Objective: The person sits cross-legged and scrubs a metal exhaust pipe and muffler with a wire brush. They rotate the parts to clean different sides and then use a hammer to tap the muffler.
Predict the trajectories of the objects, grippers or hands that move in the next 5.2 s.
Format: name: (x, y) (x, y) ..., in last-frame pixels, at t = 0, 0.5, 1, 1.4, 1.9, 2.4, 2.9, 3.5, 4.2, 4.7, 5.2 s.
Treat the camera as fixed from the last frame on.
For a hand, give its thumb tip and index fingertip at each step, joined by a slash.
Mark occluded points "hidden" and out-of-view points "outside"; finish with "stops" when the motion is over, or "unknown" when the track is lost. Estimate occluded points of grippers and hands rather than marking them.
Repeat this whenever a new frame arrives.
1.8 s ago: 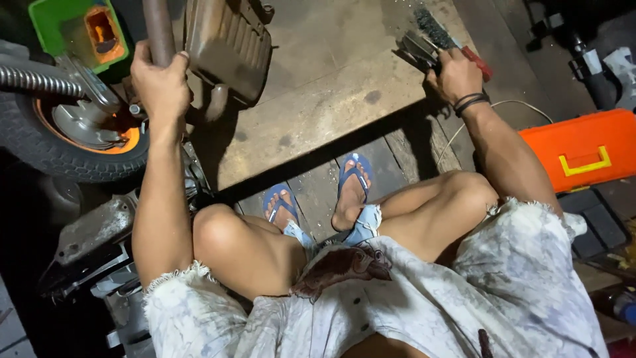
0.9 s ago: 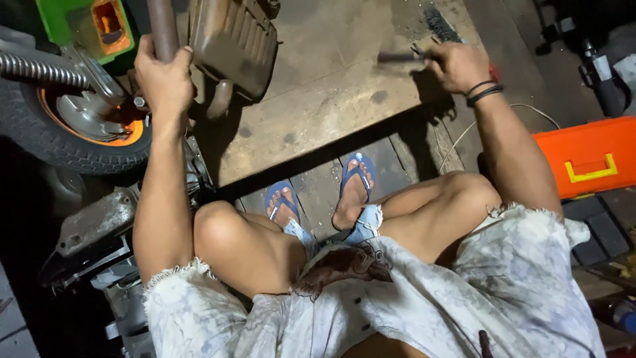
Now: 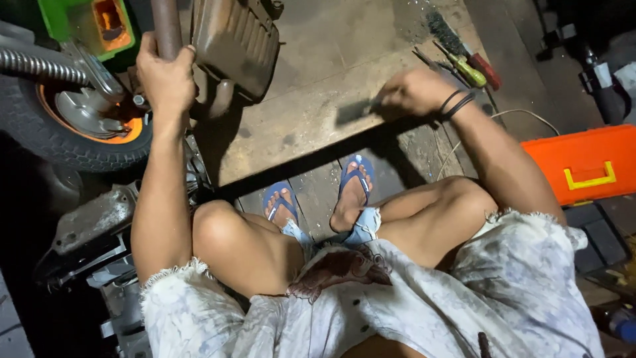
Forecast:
rusty muffler with curved exhaust pipe: (235, 44) (233, 44) (233, 42) (231, 43) (231, 43) (229, 45) (231, 44) (224, 46) (204, 60) stops
dark long-handled brush: (368, 107) (350, 119) (344, 107) (385, 51) (363, 72) (324, 115) (306, 131) (300, 129) (335, 65) (288, 95) (274, 86)
left hand: (186, 50)/(171, 41) (184, 49)/(169, 38) (186, 50)/(165, 32) (182, 48)/(165, 35) (182, 51)/(164, 39) (179, 52)/(165, 41) (181, 55)/(166, 45) (186, 64)/(170, 51) (169, 77)/(152, 71) (169, 78)/(152, 70) (167, 81)/(153, 80)
right hand: (389, 101)/(384, 93) (375, 118)/(368, 112) (373, 108)/(360, 99) (397, 65)/(401, 54) (375, 84)/(381, 87) (345, 122)/(347, 114) (322, 134)/(331, 127) (322, 133)/(325, 126) (356, 78)/(366, 80) (312, 103)/(316, 93) (288, 99)/(295, 90)

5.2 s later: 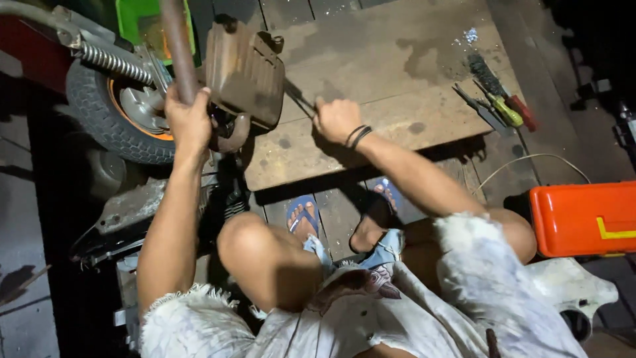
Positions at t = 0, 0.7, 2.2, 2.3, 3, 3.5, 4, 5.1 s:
rusty muffler with curved exhaust pipe: (244, 76) (244, 76) (243, 76) (245, 74) (256, 77) (265, 78) (266, 80) (270, 73)
dark long-handled brush: (306, 101) (340, 74) (415, 31) (382, 28) (358, 25) (432, 2) (427, 13) (385, 62)
left hand: (209, 90)/(197, 88) (195, 102)/(182, 99) (199, 120)/(188, 116) (202, 121)/(192, 118) (215, 121)/(200, 116) (220, 119)/(210, 115) (224, 119)/(213, 115) (234, 106)/(219, 98)
right hand: (318, 115)/(325, 107) (353, 93)/(357, 95) (412, 59)/(425, 44) (384, 54)/(393, 46) (367, 45)/(378, 41) (436, 23)/(442, 13) (431, 41)/(444, 32) (401, 77)/(409, 74)

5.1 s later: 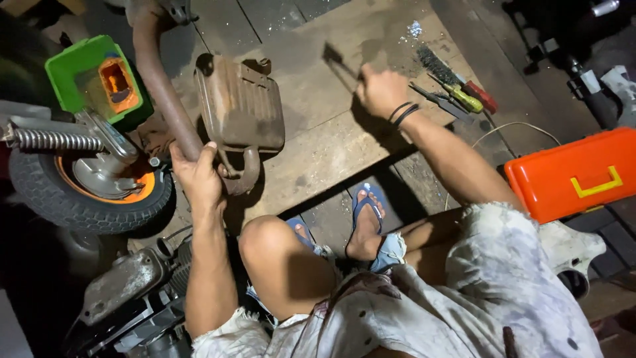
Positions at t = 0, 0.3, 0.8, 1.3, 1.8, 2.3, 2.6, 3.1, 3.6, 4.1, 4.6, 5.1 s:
rusty muffler with curved exhaust pipe: (238, 104) (239, 103) (240, 102) (238, 103) (241, 101) (239, 99) (238, 99) (236, 95) (246, 95) (291, 90) stops
dark long-handled brush: (348, 68) (394, 50) (391, 60) (390, 63) (398, 70) (396, 77) (367, 111) (402, 85) (363, 84) (344, 84) stops
left hand: (210, 145)/(193, 141) (209, 144)/(193, 136) (212, 141)/(195, 133) (210, 139)/(190, 133) (218, 136)/(200, 130) (216, 132)/(199, 125) (218, 131)/(199, 125) (219, 129)/(198, 121) (252, 110)/(239, 104) (351, 130)/(335, 117) (370, 108)/(354, 102) (375, 100)/(356, 96)
right hand: (367, 79)/(373, 74) (410, 64)/(415, 60) (400, 73)/(412, 70) (401, 82)/(410, 75) (407, 89)/(416, 82) (407, 94)/(418, 83) (390, 126)/(394, 117) (417, 107)/(428, 100) (386, 103)/(390, 91) (368, 99)/(375, 87) (374, 105)/(377, 100) (375, 100)/(382, 104)

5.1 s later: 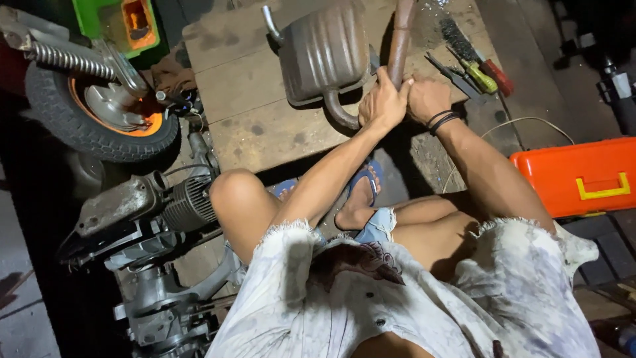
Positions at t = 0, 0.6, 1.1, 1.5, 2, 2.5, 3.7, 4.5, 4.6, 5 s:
rusty muffler with curved exhaust pipe: (324, 55) (321, 57) (318, 58) (319, 55) (319, 55) (325, 58) (318, 76) (312, 73) (311, 72) (310, 67)
dark long-handled brush: (376, 62) (408, 70) (425, 58) (431, 49) (415, 57) (404, 92) hidden (397, 85) stops
left hand: (408, 82)/(388, 74) (404, 84)/(385, 78) (403, 83)/(384, 77) (402, 78)/(384, 69) (405, 105)/(390, 71) (346, 41)/(346, 36) (277, 126)/(276, 121) (281, 118)/(272, 109) (278, 117)/(271, 108) (291, 115)/(279, 106)
right hand: (406, 82)/(412, 88) (414, 90)/(424, 82) (435, 85)/(441, 80) (438, 80)/(448, 70) (431, 86)/(439, 77) (413, 102)/(427, 95) (345, 19)/outside (443, 43)/(448, 36) (467, 42)/(478, 32) (496, 57)/(501, 62)

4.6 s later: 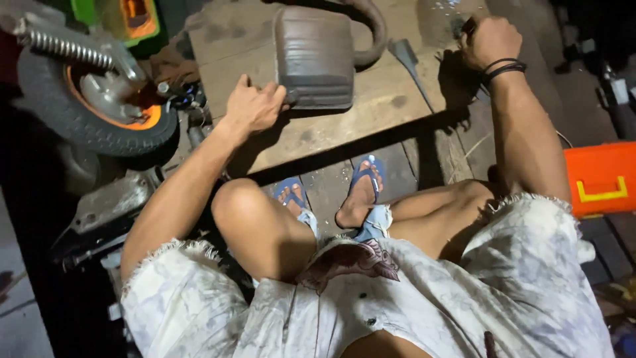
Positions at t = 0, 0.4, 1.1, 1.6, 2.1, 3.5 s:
rusty muffler with curved exhaust pipe: (315, 57) (314, 51) (313, 49) (315, 49) (315, 41) (314, 40)
small metal scraping tool: hidden hidden hidden (350, 64) (310, 88) (305, 89)
left hand: (281, 100)/(274, 92) (294, 98)/(282, 88) stops
right hand: (467, 34)/(478, 25) (495, 51)/(500, 56) (467, 68)/(480, 69) (367, 62)/(368, 56) (319, 90)/(328, 85) (315, 82)/(325, 76)

